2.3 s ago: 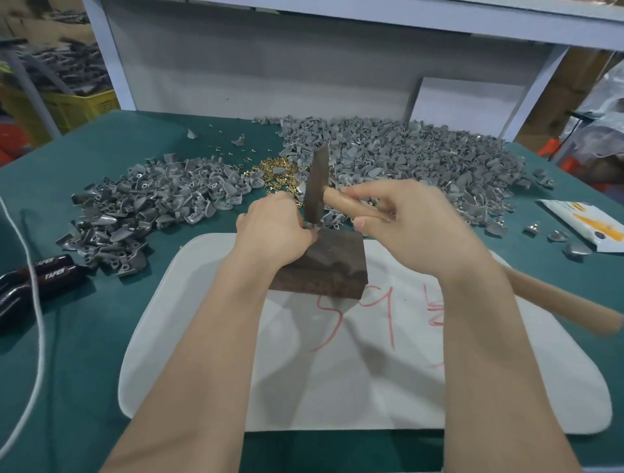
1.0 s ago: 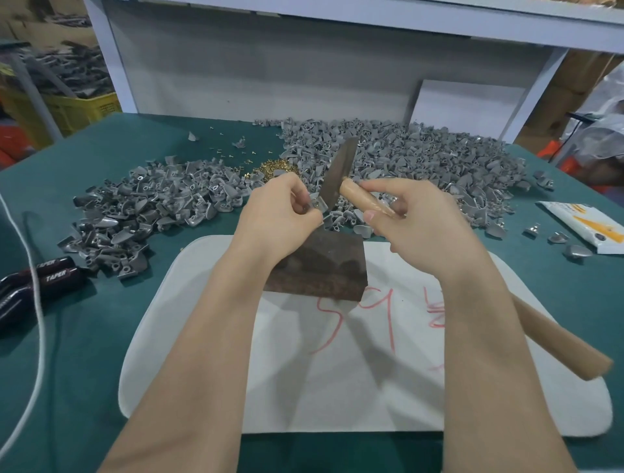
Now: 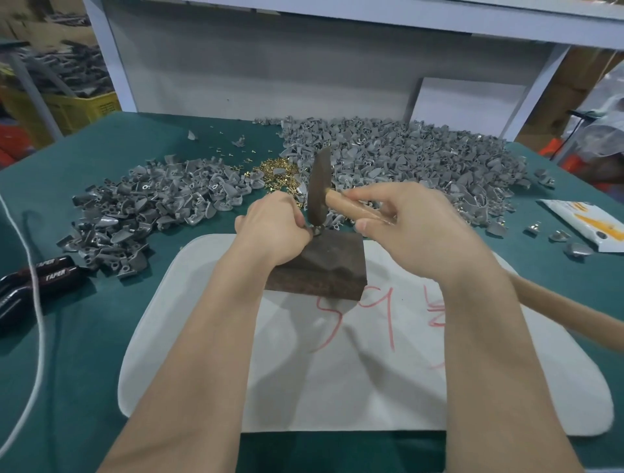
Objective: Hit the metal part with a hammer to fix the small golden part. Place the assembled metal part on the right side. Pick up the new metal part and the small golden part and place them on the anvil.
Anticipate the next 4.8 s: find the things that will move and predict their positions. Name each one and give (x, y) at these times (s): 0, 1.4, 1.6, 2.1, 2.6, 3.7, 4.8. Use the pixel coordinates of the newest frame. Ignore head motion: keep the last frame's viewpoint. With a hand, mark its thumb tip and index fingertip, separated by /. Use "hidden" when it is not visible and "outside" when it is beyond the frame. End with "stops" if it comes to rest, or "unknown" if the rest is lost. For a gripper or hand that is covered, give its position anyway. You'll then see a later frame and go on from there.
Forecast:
hammer with wooden handle: (353, 208) (360, 228) (356, 229) (469, 322) (469, 322) (469, 322) (390, 199)
small gray metal part: (315, 231) (326, 226) (332, 226) (328, 223) (327, 222) (330, 230) (322, 229)
left hand: (307, 229)/(306, 230) (319, 226)/(314, 230) (324, 229)/(322, 227) (324, 227)/(325, 225) (321, 235)/(323, 233) (330, 230)/(323, 236) (320, 232)/(309, 244)
right hand: (355, 219)/(338, 189) (362, 227)/(360, 232) (365, 227)/(359, 228) (332, 217)/(329, 220) (331, 216)/(329, 222) (335, 222)/(325, 220) (392, 208)/(396, 212)

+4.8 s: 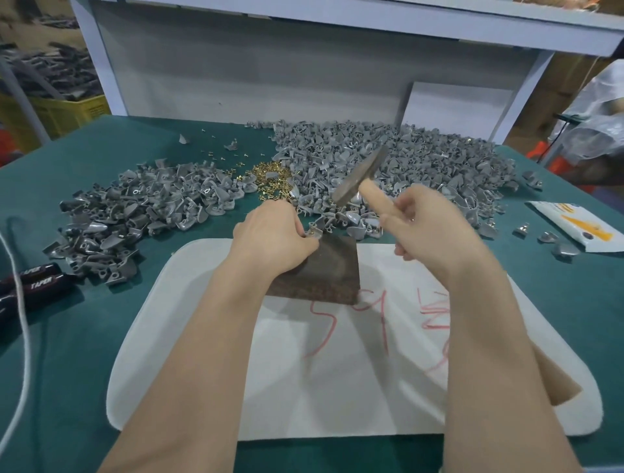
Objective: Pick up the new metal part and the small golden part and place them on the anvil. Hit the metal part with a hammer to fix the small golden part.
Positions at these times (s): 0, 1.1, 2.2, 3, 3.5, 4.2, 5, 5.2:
hammer with wooden handle: (381, 203) (354, 205) (338, 194) (330, 197) (332, 197) (340, 202) (330, 201) (341, 210)
small gray metal part: (315, 233) (314, 235) (321, 232) (321, 233) (320, 232) (328, 234) (324, 237) (319, 236)
left hand: (313, 236)/(302, 248) (310, 236)/(296, 245) (319, 238)/(317, 236) (324, 234)/(316, 237) (325, 234)/(315, 240) (318, 238)/(316, 241) (323, 238)/(319, 239) (313, 231)/(313, 234)
right hand: (384, 211)/(389, 215) (359, 212)/(343, 185) (327, 229)/(322, 228) (329, 225)/(316, 205) (327, 225)/(315, 198) (339, 221)/(326, 226) (331, 231)/(318, 221) (343, 211)/(340, 183)

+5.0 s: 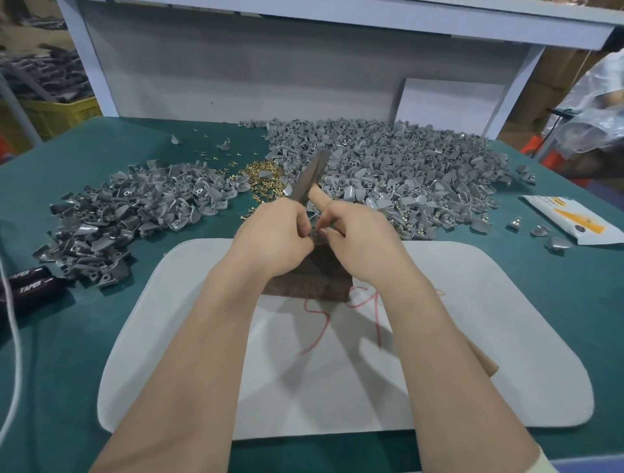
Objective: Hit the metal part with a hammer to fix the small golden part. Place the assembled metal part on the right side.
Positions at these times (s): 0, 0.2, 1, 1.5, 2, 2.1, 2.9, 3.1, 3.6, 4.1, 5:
hammer with wooden handle: (320, 198) (331, 205) (352, 198) (351, 204) (354, 188) (340, 216) (343, 216) (353, 189) (341, 216) (370, 211) (420, 290)
small gray metal part: (317, 235) (312, 234) (310, 235) (311, 237) (311, 238) (311, 239) (311, 240) (312, 237) (312, 238) (311, 222) hidden
left hand: (316, 236)/(311, 237) (306, 229)/(306, 232) (305, 237)/(293, 241) (301, 235)/(303, 237) (302, 234)/(301, 241) (303, 237)/(299, 240) (301, 237)/(300, 242) (303, 233)/(302, 242) (303, 238)/(300, 241) (305, 219)/(300, 227) (194, 146)/(195, 138)
right hand: (324, 228)/(310, 219) (335, 209)/(331, 181) (359, 204)/(339, 179) (357, 209)/(338, 183) (356, 199)/(339, 171) (345, 220)/(326, 195) (350, 220)/(329, 193) (361, 196)/(342, 167) (347, 222)/(326, 196) (364, 207)/(368, 216) (237, 207)/(235, 206)

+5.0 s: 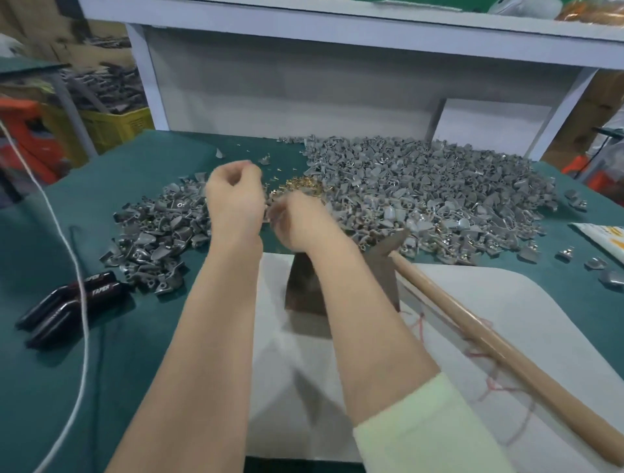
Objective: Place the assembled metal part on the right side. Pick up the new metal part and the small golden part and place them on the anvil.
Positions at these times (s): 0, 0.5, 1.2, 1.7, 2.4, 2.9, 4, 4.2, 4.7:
small gray metal part: hidden hidden (353, 222) (325, 210) (335, 209) (346, 210) (360, 258) stops
left hand: (251, 167)/(252, 159) (243, 172)/(243, 164) (355, 230)/(354, 223) (310, 201)/(310, 200) (325, 205)/(327, 203) (339, 208)/(339, 209) (362, 263)/(357, 261) stops
right hand: (283, 224)/(279, 222) (257, 217)/(255, 217) (351, 209)/(352, 227) (329, 232)/(328, 224) (328, 221)/(329, 219) (362, 209)/(354, 210) (367, 255)/(355, 252) (368, 255)/(358, 256) (355, 262)/(362, 261)

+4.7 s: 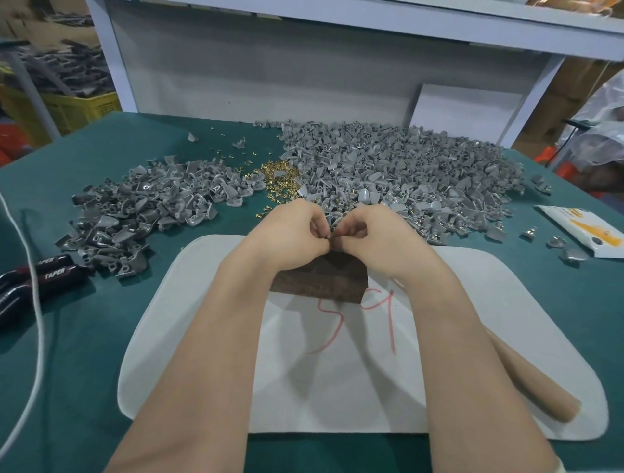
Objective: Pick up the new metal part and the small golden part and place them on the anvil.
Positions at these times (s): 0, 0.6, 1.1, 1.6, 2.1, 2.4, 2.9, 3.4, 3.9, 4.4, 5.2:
right hand: (327, 241)/(332, 239) (335, 238)/(332, 234) (341, 223)/(335, 226) (331, 233)/(330, 231) (332, 234)/(333, 233) (341, 229)/(337, 231) (338, 233)/(334, 232) (336, 235)/(329, 234) (339, 233)/(335, 231) (338, 229)/(330, 227) (346, 231)/(332, 223)

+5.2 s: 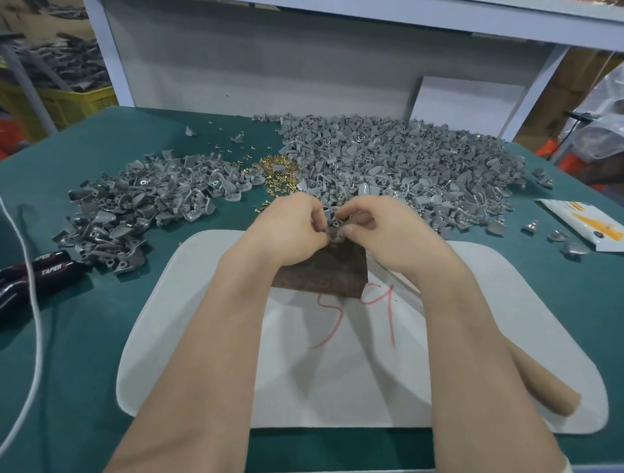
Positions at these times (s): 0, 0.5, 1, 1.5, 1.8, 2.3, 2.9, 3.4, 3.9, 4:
hammer with wooden handle: (523, 361) (377, 243) (375, 239) (501, 348) stops
right hand: (346, 226)/(331, 218) (376, 258)/(386, 265) (369, 250)/(378, 261) (336, 226)/(331, 224) (326, 229)/(328, 228) (342, 219)/(339, 221) (337, 227)/(331, 227) (336, 225)/(330, 227) (340, 224)/(333, 224) (339, 224)/(332, 223)

